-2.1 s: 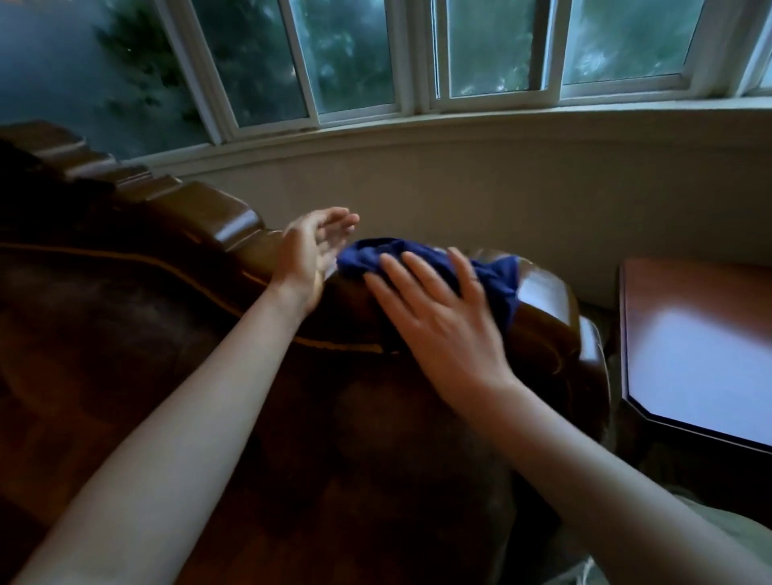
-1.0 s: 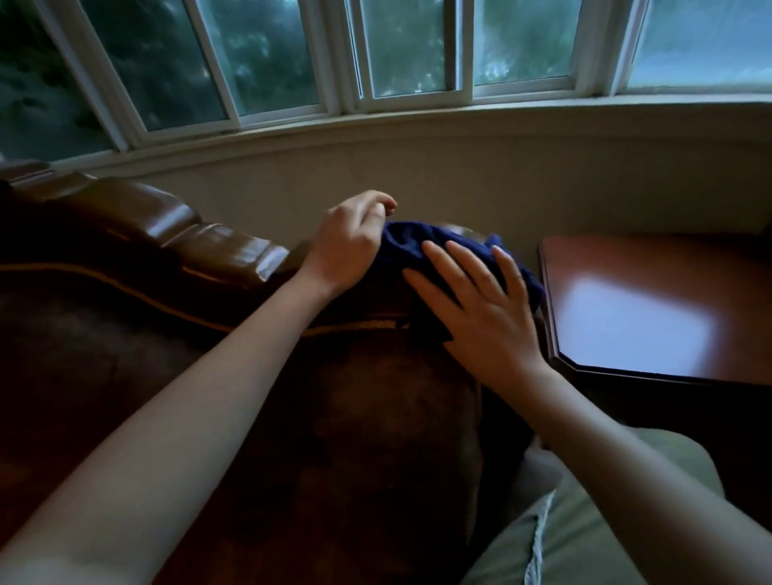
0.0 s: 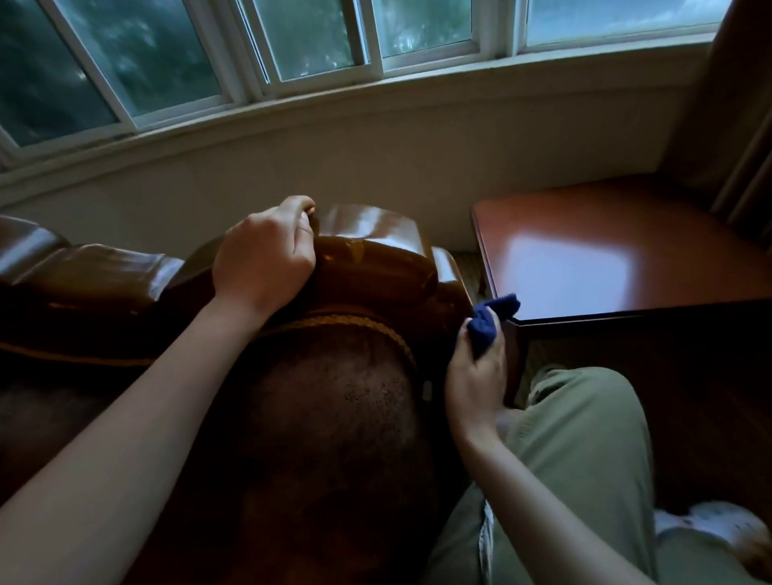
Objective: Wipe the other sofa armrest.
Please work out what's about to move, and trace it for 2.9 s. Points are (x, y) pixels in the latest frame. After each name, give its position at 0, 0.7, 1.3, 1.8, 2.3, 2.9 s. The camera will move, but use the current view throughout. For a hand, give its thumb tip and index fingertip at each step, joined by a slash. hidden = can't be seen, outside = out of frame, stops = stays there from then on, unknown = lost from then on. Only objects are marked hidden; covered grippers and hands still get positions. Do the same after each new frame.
blue cleaning cloth: (489, 323) (472, 330) (460, 329) (464, 290) (456, 277) (458, 267)
left hand: (303, 209)/(311, 194) (302, 212)/(311, 199) (324, 214)/(341, 193) (415, 216)/(412, 222) (417, 216)/(417, 222) (414, 220)/(411, 229)
right hand: (466, 319)/(487, 304) (440, 369)/(473, 314) (419, 385)/(425, 325) (427, 241)/(418, 252) (431, 224)/(426, 247) (444, 221)/(429, 236)

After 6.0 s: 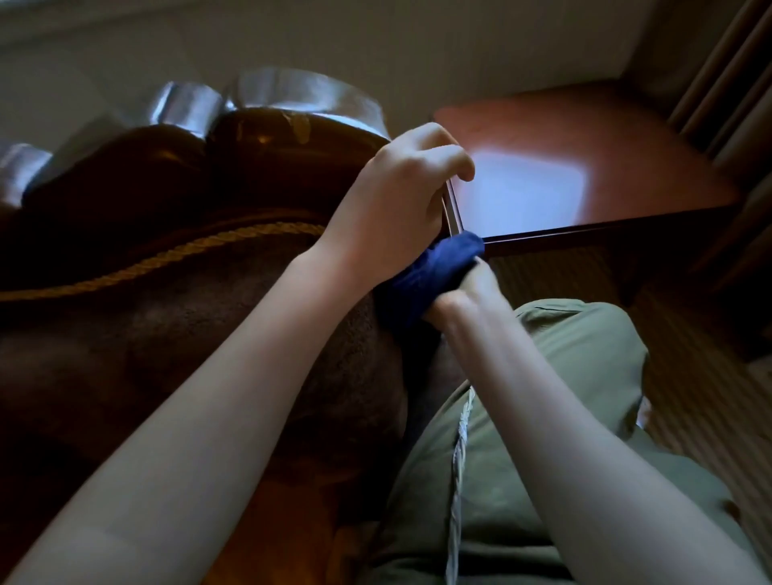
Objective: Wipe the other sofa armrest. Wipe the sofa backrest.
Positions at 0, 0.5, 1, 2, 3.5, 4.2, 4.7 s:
blue cleaning cloth: hidden (406, 269) (437, 160) (387, 62) (423, 72) outside outside
left hand: (414, 185)/(462, 176) (407, 172)/(421, 174) (320, 92)/(333, 47) (287, 93)/(318, 75) (351, 30)/(373, 2) outside outside

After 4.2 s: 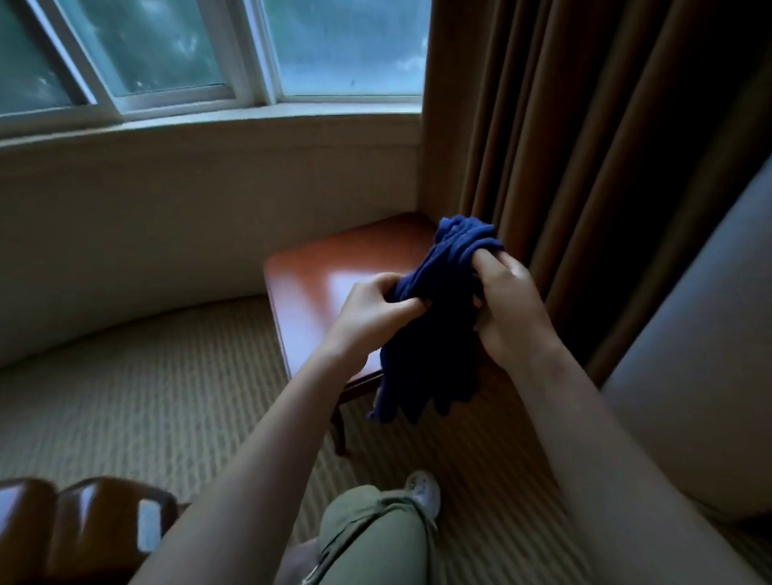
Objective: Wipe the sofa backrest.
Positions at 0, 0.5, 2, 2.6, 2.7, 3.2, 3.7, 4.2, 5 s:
blue cleaning cloth: (437, 316) (584, 171) hidden hidden hidden hidden hidden hidden hidden
left hand: (429, 304)/(426, 292) (572, 122)/(562, 126) unknown
right hand: (462, 253)/(444, 231) (672, 90)/(612, 106) unknown

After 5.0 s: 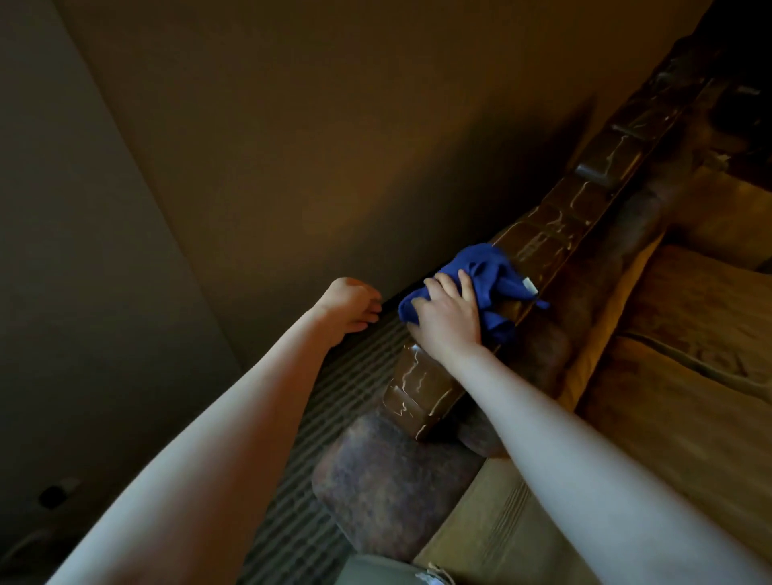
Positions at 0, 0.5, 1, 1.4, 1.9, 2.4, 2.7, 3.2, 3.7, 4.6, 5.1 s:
blue cleaning cloth: (480, 283) (423, 289) (446, 280) (505, 297) (528, 311) (485, 356) (440, 417) (435, 418) (434, 424) (422, 439) (396, 423)
left hand: (371, 293)/(380, 297) (357, 312)/(367, 307) (355, 323)/(373, 321) (430, 319)/(446, 307) (449, 349)/(446, 327) (425, 389)/(413, 362) (426, 402)/(412, 376) (403, 421)/(393, 403) (409, 457)/(393, 439) (418, 446)/(418, 440) (384, 413)/(379, 404)
right hand: (406, 316)/(416, 300) (377, 344)/(382, 335) (395, 314)/(399, 304) (477, 366)/(461, 342) (498, 353)/(490, 320) (465, 383)/(455, 369) (438, 441)/(429, 435) (429, 440)/(421, 435) (437, 434)/(429, 422) (442, 449)/(437, 462) (418, 468)/(415, 473)

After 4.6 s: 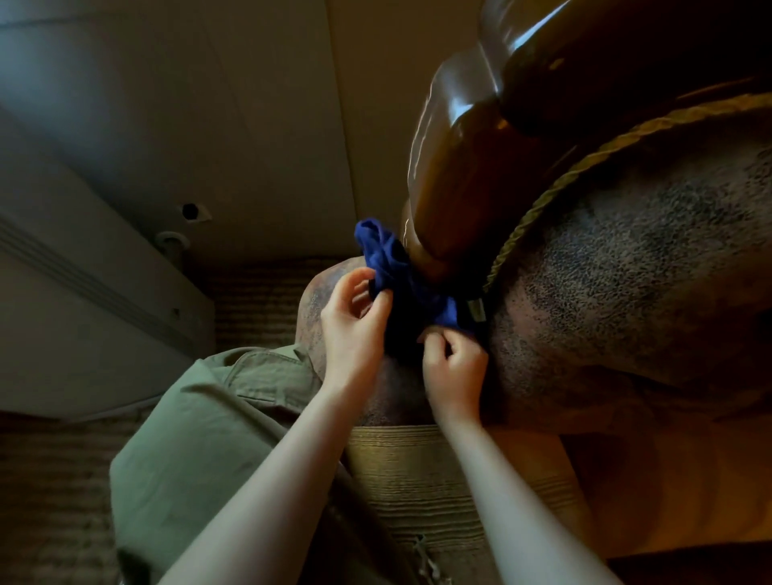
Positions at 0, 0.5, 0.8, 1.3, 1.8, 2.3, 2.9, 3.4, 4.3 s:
blue cleaning cloth: (404, 289) (404, 272) (410, 253) (404, 275) (387, 271) (391, 219) (400, 206) (407, 186) (409, 204)
left hand: (389, 289)/(387, 270) (393, 243)/(401, 241) (400, 246)/(397, 217) (394, 235)/(400, 220) (411, 171)/(436, 185) (414, 161)/(424, 172) (416, 132)/(433, 144) (408, 130)/(419, 115) (402, 162)/(402, 144)
right hand: (431, 334)/(412, 345) (391, 341)/(388, 352) (386, 327)/(404, 320) (394, 346)/(398, 344) (401, 339)/(399, 330) (399, 340)/(397, 332) (398, 340)/(396, 328) (400, 339)/(397, 330) (395, 342)/(399, 340)

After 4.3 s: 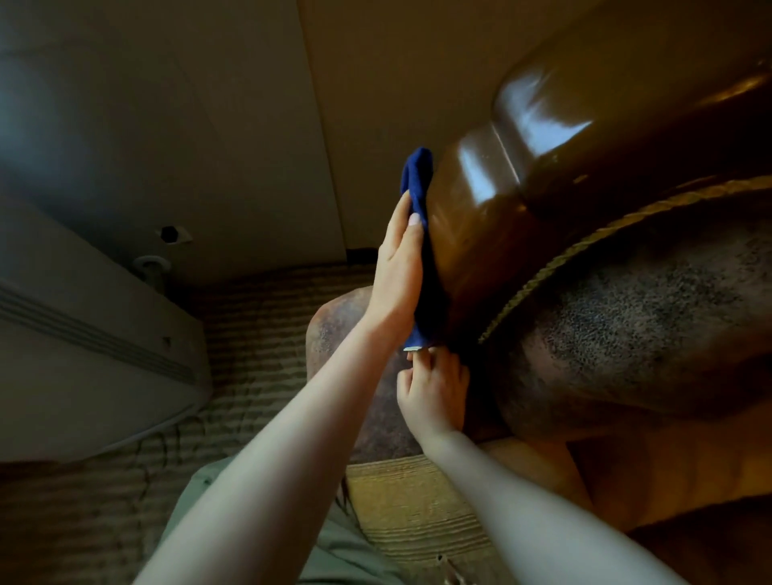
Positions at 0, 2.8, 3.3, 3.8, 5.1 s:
blue cleaning cloth: (422, 253) (486, 208) (433, 263) (426, 230) (554, 99)
left hand: (415, 217)/(410, 194) (482, 214)/(493, 223) (467, 247)/(478, 243) (460, 202)/(461, 218) outside
right hand: (413, 374)/(414, 369) (553, 17)/(542, 24) (550, 25)/(538, 25) (557, 10)/(537, 35) (529, 105)/(579, 85)

